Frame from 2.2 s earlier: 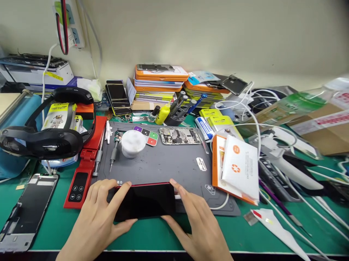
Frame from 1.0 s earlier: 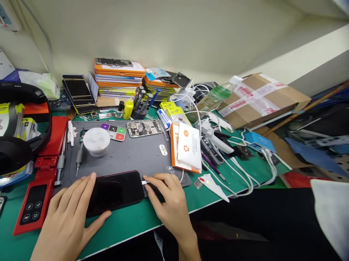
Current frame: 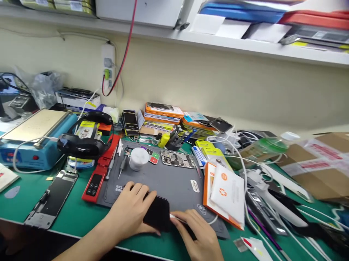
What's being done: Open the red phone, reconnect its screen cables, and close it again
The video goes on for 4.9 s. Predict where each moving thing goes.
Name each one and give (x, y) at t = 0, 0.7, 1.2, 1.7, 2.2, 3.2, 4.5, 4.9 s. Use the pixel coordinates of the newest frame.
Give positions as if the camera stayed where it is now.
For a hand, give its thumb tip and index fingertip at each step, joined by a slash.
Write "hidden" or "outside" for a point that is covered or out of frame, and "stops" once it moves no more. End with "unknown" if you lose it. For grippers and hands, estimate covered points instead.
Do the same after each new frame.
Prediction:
red phone with black screen: (152, 211) (151, 211) (150, 206) (136, 203) (147, 203) (141, 204) (149, 204) (149, 204)
white charging cable: (213, 221) (222, 221) (220, 214) (189, 205) (208, 212) stops
left hand: (161, 236)/(155, 195) (148, 217)/(147, 207) (143, 209)/(147, 199) (129, 205)/(149, 189) (139, 204)/(157, 195) (141, 216)/(138, 185) (154, 215)/(143, 191) (155, 215)/(144, 192)
right hand: (175, 217)/(171, 218) (180, 211)/(177, 219) (181, 206)/(180, 210) (187, 199)/(186, 191) outside/(243, 238) (250, 253)/(248, 252) (163, 194)/(154, 189) (164, 195)/(154, 190)

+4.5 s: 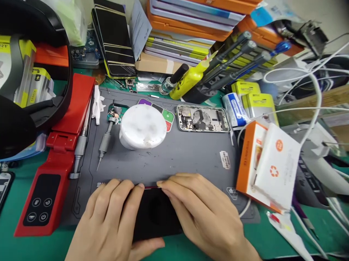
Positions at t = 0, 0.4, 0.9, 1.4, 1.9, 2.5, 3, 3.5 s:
left hand: (161, 232)/(138, 187) (162, 233)/(140, 189) (159, 228)/(141, 189) (159, 227)/(140, 187) (165, 231)/(147, 186) (166, 228)/(149, 183) (169, 227)/(148, 183) (169, 228)/(147, 184)
right hand: (173, 188)/(160, 186) (178, 195)/(159, 186) (178, 195)/(159, 186) (175, 193)/(161, 179) (172, 191)/(164, 189) (168, 183)/(161, 185) (171, 187)/(162, 190) (166, 179)/(157, 183)

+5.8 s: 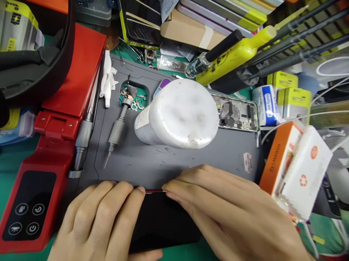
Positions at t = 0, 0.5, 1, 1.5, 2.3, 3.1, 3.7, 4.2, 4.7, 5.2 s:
red phone with black screen: (152, 221) (150, 222) (150, 221) (149, 220) (151, 228) (247, 237) (191, 200) (174, 201) (149, 226) (139, 229)
thin metal pry blade: (165, 191) (164, 193) (160, 185) (165, 191) (228, 186) (256, 198) (248, 200) (240, 197) (143, 197) (139, 197)
left hand: (158, 240)/(137, 189) (160, 237)/(136, 186) (158, 238)/(134, 189) (156, 234)/(134, 187) (131, 233)/(139, 196) unknown
right hand: (182, 193)/(164, 194) (178, 193)/(165, 196) (165, 178)/(163, 194) (176, 188)/(166, 191) (235, 189)/(244, 167) (265, 205)/(254, 183) (257, 206)/(246, 186) (248, 203)/(241, 195) (157, 199)/(145, 197) (159, 212)/(142, 199)

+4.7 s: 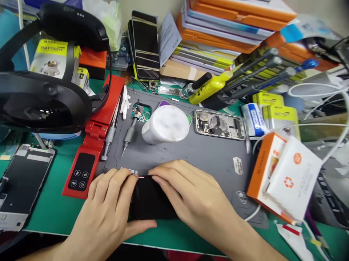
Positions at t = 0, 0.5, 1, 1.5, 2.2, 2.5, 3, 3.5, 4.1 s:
red phone with black screen: (153, 198) (146, 198) (147, 198) (150, 199) (153, 200) (153, 200) (153, 201) (160, 199) (160, 202)
thin metal pry blade: (148, 175) (146, 176) (145, 177) (148, 178) (148, 178) (147, 175) (148, 178) (146, 174) (211, 183)
left hand: (154, 214)/(134, 176) (153, 212)/(135, 176) (153, 211)/(136, 177) (153, 212)/(135, 175) (154, 213)/(134, 173) (154, 212)/(134, 174) (154, 212)/(135, 173) (152, 212)/(135, 174) (143, 212)/(137, 180)
right hand: (158, 177)/(150, 175) (159, 184)/(148, 178) (159, 176)/(149, 179) (160, 181)/(151, 180) (155, 177)/(150, 180) (155, 174)/(150, 179) (154, 177)/(151, 181) (151, 167)/(151, 177) (218, 188)/(211, 182)

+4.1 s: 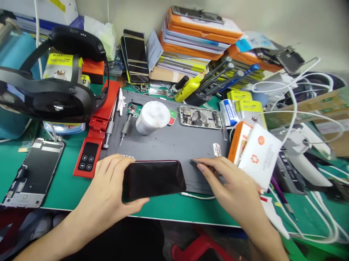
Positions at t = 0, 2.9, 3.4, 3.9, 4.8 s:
red phone with black screen: (153, 178) hidden hidden hidden (158, 173)
thin metal pry blade: (194, 164) hidden (153, 157) (152, 156) (202, 158)

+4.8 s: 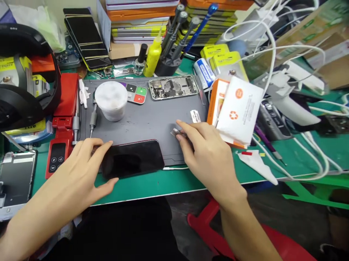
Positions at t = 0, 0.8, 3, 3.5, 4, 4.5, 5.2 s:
red phone with black screen: (132, 159) (132, 158) hidden hidden (129, 169) (126, 166) (127, 165)
thin metal pry blade: (176, 133) (181, 132) (159, 141) (159, 143) (160, 142) (156, 140) (154, 138)
right hand: (180, 136)/(176, 123) (149, 169)/(151, 133) (165, 147)/(161, 138) (164, 148)/(159, 147) (165, 143)/(160, 149) (160, 146)/(157, 142) (158, 143)/(154, 139)

